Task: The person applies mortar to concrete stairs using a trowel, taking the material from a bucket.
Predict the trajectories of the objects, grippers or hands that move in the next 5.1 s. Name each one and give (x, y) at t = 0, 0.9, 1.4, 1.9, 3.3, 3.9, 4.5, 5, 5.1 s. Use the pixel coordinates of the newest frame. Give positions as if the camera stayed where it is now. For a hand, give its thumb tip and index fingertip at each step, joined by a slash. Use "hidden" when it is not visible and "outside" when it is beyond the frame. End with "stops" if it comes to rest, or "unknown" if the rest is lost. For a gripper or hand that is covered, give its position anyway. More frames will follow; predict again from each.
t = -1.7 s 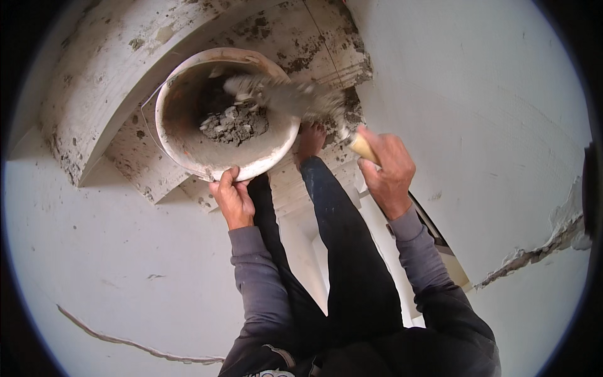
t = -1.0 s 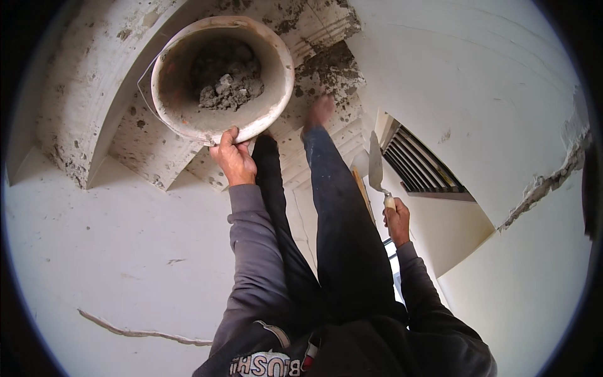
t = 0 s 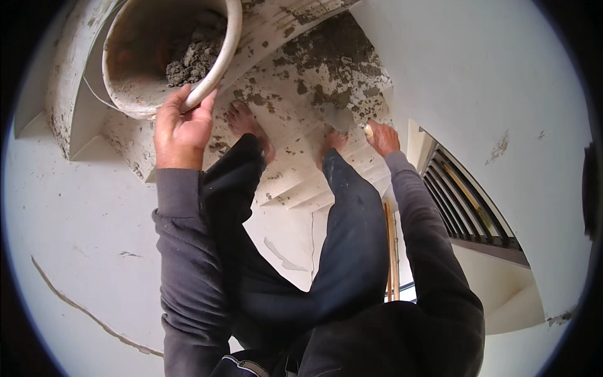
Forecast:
trowel with wooden handle: (347, 122) (373, 78) (377, 77) (361, 48) (336, 73) (363, 60) (369, 65) (212, 39) (219, 37)
left hand: (180, 86)/(189, 84) (178, 105)/(182, 105) (182, 100)/(184, 101) (190, 97)/(193, 96) (184, 111)/(186, 109) (182, 112)/(186, 110) (187, 109)/(190, 106) stops
right hand: (366, 138)/(369, 129) (385, 98)/(388, 95) (383, 102)/(389, 99) (395, 120)/(397, 93) (353, 95)/(357, 90) (368, 80)/(374, 80) (394, 117)/(397, 99) (302, 63)/(267, 37) (299, 63)/(277, 42)

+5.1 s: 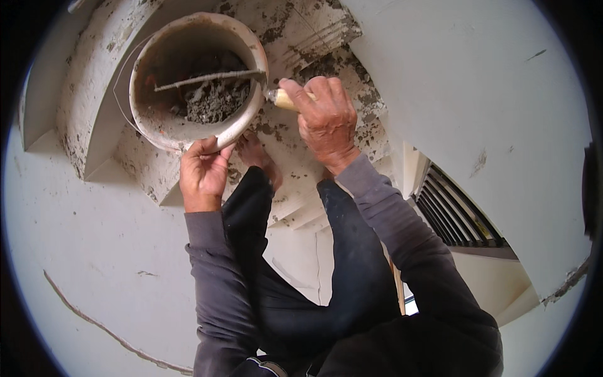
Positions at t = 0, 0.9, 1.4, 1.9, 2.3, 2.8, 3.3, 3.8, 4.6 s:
trowel with wooden handle: (237, 78) (322, 109) (335, 96) (360, 87) (360, 90) (362, 100) (259, 69) (356, 148) (383, 132)
left hand: (207, 139)/(209, 138) (205, 140)/(206, 138) (203, 140)/(204, 139) (201, 143)/(203, 141) (201, 142)/(203, 141) (204, 139)/(206, 136) (205, 139)/(207, 135) (198, 141)/(199, 139) (191, 139)/(197, 137)
right hand: (306, 103)/(288, 86) (335, 130)/(337, 124) (347, 121)/(350, 112) (365, 110)/(371, 103) (367, 116)/(373, 109) (386, 148)/(389, 125) (324, 123)/(317, 101) (367, 171)/(375, 165) (391, 151)/(398, 148)

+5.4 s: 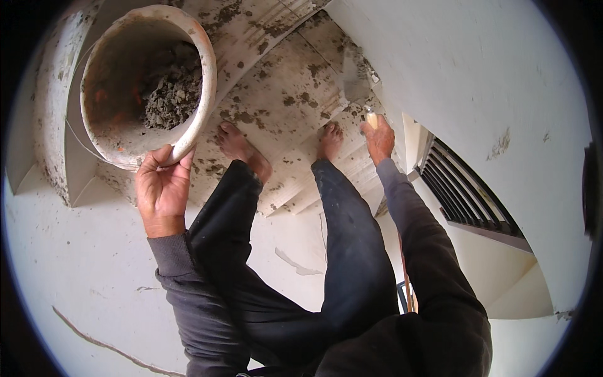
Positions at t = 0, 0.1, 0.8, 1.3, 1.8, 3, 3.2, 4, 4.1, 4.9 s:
trowel with wooden handle: (360, 90) (350, 89) (325, 69) (325, 70) (353, 75) (275, 60) (197, 65) (268, 50) (254, 52) outside
left hand: (161, 148)/(162, 146) (162, 148)/(163, 147) (165, 148)/(167, 145) (165, 147)/(168, 145) (163, 147)/(167, 144) (170, 142)/(172, 137) (168, 141)/(170, 139) (174, 142)/(175, 138) (172, 144)/(172, 140) (171, 145)/(171, 141)
right hand: (362, 123)/(372, 123) (355, 118)/(365, 117) (332, 92)/(331, 95) (330, 85)/(328, 91) (355, 101)/(364, 102) (349, 128)/(349, 96) (291, 88)/(259, 61) (310, 85)/(300, 66) (293, 79)/(282, 65) (343, 22)/(335, 14)

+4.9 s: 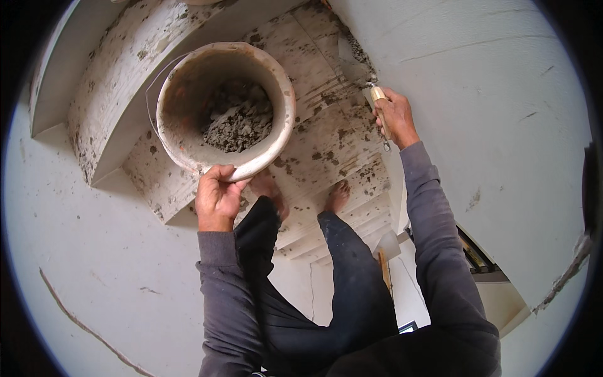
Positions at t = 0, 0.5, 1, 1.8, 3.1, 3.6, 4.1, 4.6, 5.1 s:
white plastic bucket: (226, 111) (227, 111) (224, 110) (228, 107) (232, 98) (233, 100) (221, 103) (169, 148) (157, 153)
trowel with wooden handle: (363, 74) (367, 74) (277, 89) (364, 165) (361, 125) (344, 132) (371, 139) (283, 138) (264, 165)
left hand: (226, 166)/(225, 162) (228, 164)/(227, 161) (227, 163)/(227, 160) (226, 158)/(227, 157) (231, 151)/(233, 148) (237, 149)/(238, 144) (222, 153)/(222, 152) (188, 184)/(192, 180) (197, 189)/(188, 184)
right hand: (377, 102)/(371, 93) (379, 117)/(385, 96) (333, 130)/(335, 113) (384, 203)/(387, 186) (382, 199)/(379, 154) (368, 195)/(360, 153) (372, 190)/(372, 161) (318, 178)/(304, 157) (299, 190)/(286, 175)

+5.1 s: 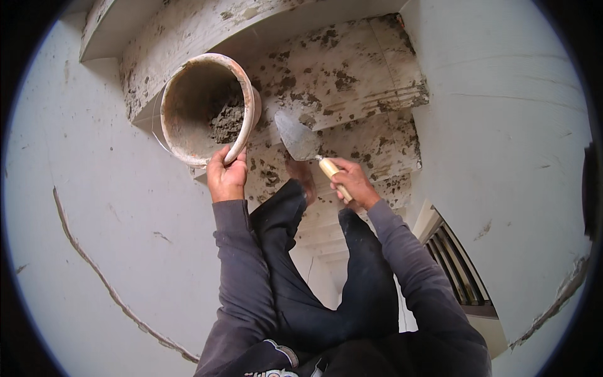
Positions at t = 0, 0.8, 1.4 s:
trowel with wooden handle: (308, 149) (290, 170) (295, 128)
left hand: (239, 154)/(231, 147) (218, 141)/(220, 139) (217, 143)/(218, 142)
right hand: (335, 180)/(324, 164) (323, 201)/(314, 174) (327, 159)/(325, 135)

